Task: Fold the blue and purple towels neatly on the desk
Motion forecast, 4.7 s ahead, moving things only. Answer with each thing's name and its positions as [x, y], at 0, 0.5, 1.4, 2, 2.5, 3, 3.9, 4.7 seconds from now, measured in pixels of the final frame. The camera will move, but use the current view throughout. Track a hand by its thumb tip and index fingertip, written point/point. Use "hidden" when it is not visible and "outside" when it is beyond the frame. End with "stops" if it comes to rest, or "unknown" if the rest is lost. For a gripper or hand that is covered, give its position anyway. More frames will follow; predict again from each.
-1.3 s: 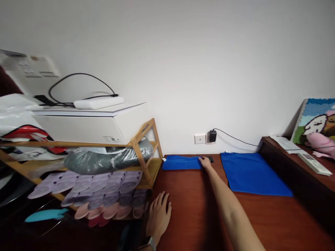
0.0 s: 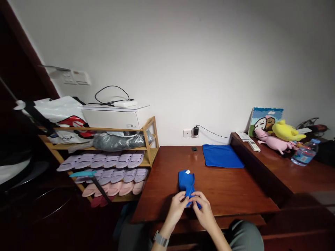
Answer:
blue towel: [187, 186] [182, 186] [190, 158] [193, 193] stops
left hand: [191, 196]/[192, 195] [135, 180]/[135, 178] unknown
right hand: [194, 200]/[188, 202] [227, 176]/[223, 174] [251, 150]/[249, 149] [248, 206]/[248, 207] [234, 192]/[232, 192] [214, 184]/[214, 178] [229, 176]/[231, 172] [210, 177]/[210, 171]

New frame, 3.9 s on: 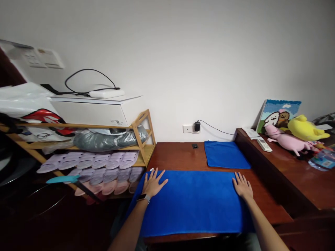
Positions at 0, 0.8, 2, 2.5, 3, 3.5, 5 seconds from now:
left hand: [167, 179]/[164, 170] [179, 177]/[179, 170] [158, 179]/[156, 171] [158, 177]/[156, 169] [192, 179]/[192, 171] [160, 174]/[155, 168] [186, 179]/[186, 171]
right hand: [233, 178]/[236, 172] [212, 179]/[213, 172] [199, 179]/[200, 171] [231, 177]/[233, 171] [196, 178]/[195, 170] [237, 178]/[238, 172] [197, 177]/[197, 169]

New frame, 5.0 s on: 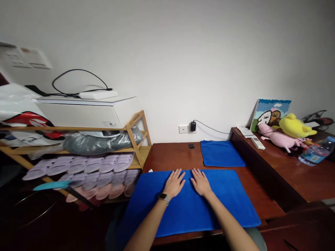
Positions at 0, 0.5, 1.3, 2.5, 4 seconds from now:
left hand: [183, 180]/[183, 172] [154, 179]/[152, 171] [161, 178]/[159, 170] [184, 196]/[184, 185] [143, 206]/[142, 194]
right hand: [194, 178]/[194, 170] [229, 177]/[230, 170] [221, 176]/[222, 169] [194, 194]/[194, 183] [237, 198]/[237, 187]

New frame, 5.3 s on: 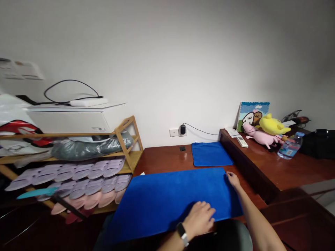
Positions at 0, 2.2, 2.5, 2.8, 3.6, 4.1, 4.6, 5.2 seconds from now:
blue towel: [178, 200] [149, 213] [147, 214] [144, 211] [154, 213] [164, 227] [156, 218] [136, 182]
left hand: [213, 221]/[214, 216] [107, 239]/[111, 244] [106, 239]/[108, 246] [102, 227]/[103, 229] [127, 189]/[128, 186] [127, 191]/[129, 189] [123, 168]/[103, 156] [104, 142]/[95, 133]
right hand: [227, 173]/[225, 173] [131, 186]/[129, 187] [133, 185]/[130, 184] [152, 171]/[157, 168] [198, 187]/[199, 185] [207, 183]/[207, 181] [200, 179]/[200, 176] [182, 158]/[184, 156]

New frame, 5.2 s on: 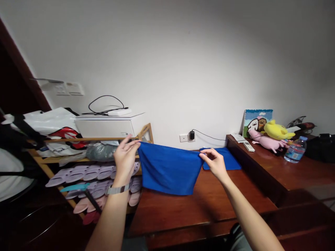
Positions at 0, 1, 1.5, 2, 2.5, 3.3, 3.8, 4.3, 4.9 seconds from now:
blue towel: [169, 169] [186, 197] [188, 194] stops
left hand: [141, 141]/[132, 135] [167, 162]/[167, 164] [177, 192]/[177, 183] [181, 180]/[181, 175] [176, 177]/[174, 170] [150, 174]/[143, 168] [172, 177]/[174, 175] [176, 190]/[178, 184] [143, 139]/[140, 135]
right hand: [200, 154]/[200, 153] [205, 160]/[204, 162] [196, 191]/[196, 183] [191, 178]/[191, 172] [195, 174]/[197, 169] [204, 183]/[202, 180] [211, 189]/[208, 190] stops

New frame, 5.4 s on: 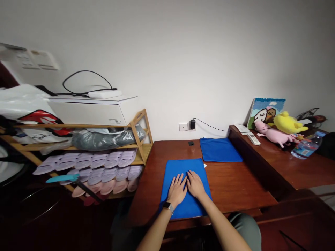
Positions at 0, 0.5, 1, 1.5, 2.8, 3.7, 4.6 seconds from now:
left hand: [186, 185]/[187, 177] [182, 183]/[183, 175] [176, 187]/[176, 178] [171, 192]/[170, 182] [178, 195]/[178, 184] [181, 191]/[180, 181] [173, 189]/[172, 180]
right hand: [189, 181]/[187, 173] [189, 180]/[189, 172] [189, 184]/[191, 175] [200, 185]/[202, 177] [198, 190]/[199, 180] [196, 188]/[198, 178] [198, 184]/[200, 175]

